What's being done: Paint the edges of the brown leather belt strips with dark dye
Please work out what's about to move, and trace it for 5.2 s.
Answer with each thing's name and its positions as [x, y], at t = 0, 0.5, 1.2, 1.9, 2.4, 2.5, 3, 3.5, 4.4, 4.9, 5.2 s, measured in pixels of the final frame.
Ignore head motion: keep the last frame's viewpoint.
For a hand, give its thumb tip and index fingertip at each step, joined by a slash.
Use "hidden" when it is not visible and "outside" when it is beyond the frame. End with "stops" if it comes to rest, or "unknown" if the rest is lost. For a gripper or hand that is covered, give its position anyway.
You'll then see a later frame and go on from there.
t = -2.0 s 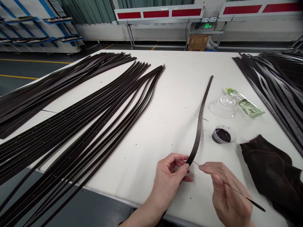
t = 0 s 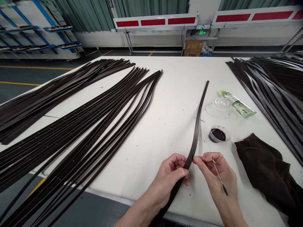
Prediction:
dark brown leather belt strip: [193, 150] [193, 151] [188, 151] [174, 149] [181, 150] [178, 145] [181, 151] [197, 137] [196, 125] stops
thin metal dye applicator: [216, 167] [216, 171] [210, 165] [194, 176] [200, 146] [202, 144] [212, 132] [257, 131] [233, 126] [235, 127] [248, 127]
left hand: [191, 173]/[189, 166] [190, 175]/[183, 171] [183, 176]/[182, 160] [171, 161]/[177, 163] [159, 180]/[164, 160] [154, 185]/[158, 168] [158, 174]/[168, 171] [198, 142]/[200, 142] [195, 143]/[198, 143] stops
right hand: [197, 159]/[204, 160] [196, 161]/[204, 162] [193, 157]/[199, 158] [183, 165]/[182, 165] [193, 137]/[189, 136] [189, 132]/[187, 132] [195, 126]/[194, 124] [252, 116]/[228, 116] [225, 127]/[221, 131] [227, 127]/[222, 132] [244, 124]/[234, 130]

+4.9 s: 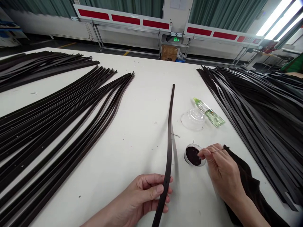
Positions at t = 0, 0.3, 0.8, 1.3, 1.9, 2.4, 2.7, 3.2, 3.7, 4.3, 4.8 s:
dark brown leather belt strip: [169, 154] [169, 156] [168, 171] [169, 169] [169, 169] [170, 169] [169, 169] [169, 169] [175, 174] [172, 161] [172, 161]
thin metal dye applicator: [213, 153] [226, 153] [210, 189] [207, 196] [203, 200] [203, 204] [203, 204] [220, 195] [204, 161] [216, 155] [208, 153]
left hand: [167, 187]/[171, 181] [167, 187]/[171, 181] [167, 196]/[172, 184] [168, 197]/[171, 185] [167, 195]/[171, 184] [169, 194]/[172, 184] [168, 194]/[172, 183] [167, 192]/[172, 181] [169, 208]/[174, 198] [169, 194]/[171, 188] [169, 196]/[171, 189]
right hand: [205, 153]/[200, 159] [222, 151]/[211, 155] [204, 185]/[190, 188] [194, 196]/[184, 201] [191, 196]/[179, 198] [189, 197]/[176, 199] [189, 198]/[177, 199] [206, 190]/[189, 187] [184, 157]/[191, 151] [207, 154]/[203, 163] [199, 154]/[197, 161]

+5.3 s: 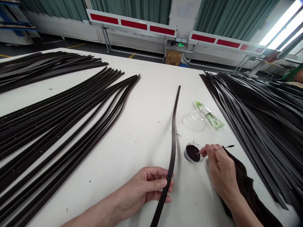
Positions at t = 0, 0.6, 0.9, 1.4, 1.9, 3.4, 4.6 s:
dark brown leather belt strip: [173, 155] [173, 155] [172, 158] [172, 162] [172, 162] [172, 162] [174, 157]
thin metal dye applicator: [215, 149] [222, 150] [215, 159] [206, 186] [202, 188] [204, 178] [206, 148]
right hand: [208, 149]/[202, 156] [216, 148]/[207, 153] [213, 158]/[202, 164] [193, 184]/[184, 187] [188, 184]/[179, 188] [196, 173]/[191, 169] [198, 148]/[196, 155]

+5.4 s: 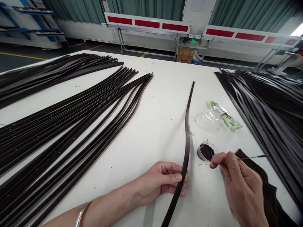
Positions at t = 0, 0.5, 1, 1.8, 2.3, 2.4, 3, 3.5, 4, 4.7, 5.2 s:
thin metal dye applicator: [231, 160] [223, 183] [219, 184] [217, 185] [217, 184] [219, 183] [214, 180] [219, 158] [232, 149] [221, 147] [234, 159]
left hand: [184, 178]/[185, 174] [186, 178]/[187, 174] [186, 179]/[187, 173] [185, 178]/[187, 174] [186, 177]/[187, 174] [186, 178]/[187, 175] [184, 178]/[189, 172] [184, 182]/[189, 179] [184, 176]/[185, 173] [184, 176]/[186, 171] [183, 177]/[184, 167]
right hand: [230, 157]/[216, 164] [209, 178]/[199, 179] [205, 179]/[197, 181] [204, 180]/[194, 182] [202, 177]/[192, 179] [202, 177]/[192, 180] [192, 168]/[204, 169] [205, 150]/[204, 143] [227, 147]/[219, 154] [212, 148]/[212, 155] [229, 158]/[218, 166]

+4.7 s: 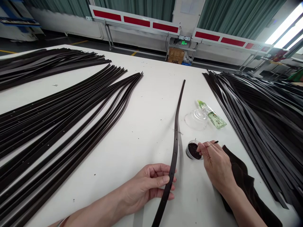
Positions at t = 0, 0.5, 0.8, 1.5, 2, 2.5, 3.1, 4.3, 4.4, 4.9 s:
thin metal dye applicator: [207, 146] [218, 157] [206, 179] [202, 181] [202, 184] [201, 187] [198, 177] [216, 150] [213, 149] [206, 146]
right hand: [200, 147]/[199, 154] [214, 157]/[204, 165] [194, 177]/[187, 185] [190, 177]/[182, 183] [190, 180]/[181, 185] [188, 180]/[180, 184] [179, 170]/[188, 168] [207, 149]/[201, 153] [205, 148]/[201, 155] [200, 146]/[199, 154]

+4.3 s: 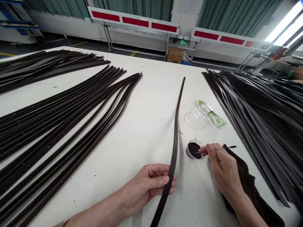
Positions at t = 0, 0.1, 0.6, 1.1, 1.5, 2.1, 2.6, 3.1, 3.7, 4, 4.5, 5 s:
dark brown leather belt strip: [175, 152] [174, 152] [175, 152] [173, 152] [174, 157] [175, 156] [174, 157] [174, 157] [173, 157] [173, 158] [177, 158] [174, 156]
thin metal dye applicator: [216, 149] [212, 148] [205, 146] [207, 159] [208, 181] [204, 185] [203, 184] [202, 185] [223, 181] [199, 185] [198, 157] [221, 158]
left hand: [172, 179]/[171, 170] [171, 179]/[171, 171] [171, 180]/[171, 171] [171, 180]/[172, 170] [172, 182]/[173, 172] [172, 182]/[173, 172] [172, 181]/[173, 171] [172, 180]/[173, 170] [171, 179]/[172, 170] [171, 178]/[172, 169] [174, 188]/[177, 182] [172, 183]/[172, 176]
right hand: [207, 149]/[200, 153] [204, 148]/[201, 155] [199, 146]/[198, 154] unknown

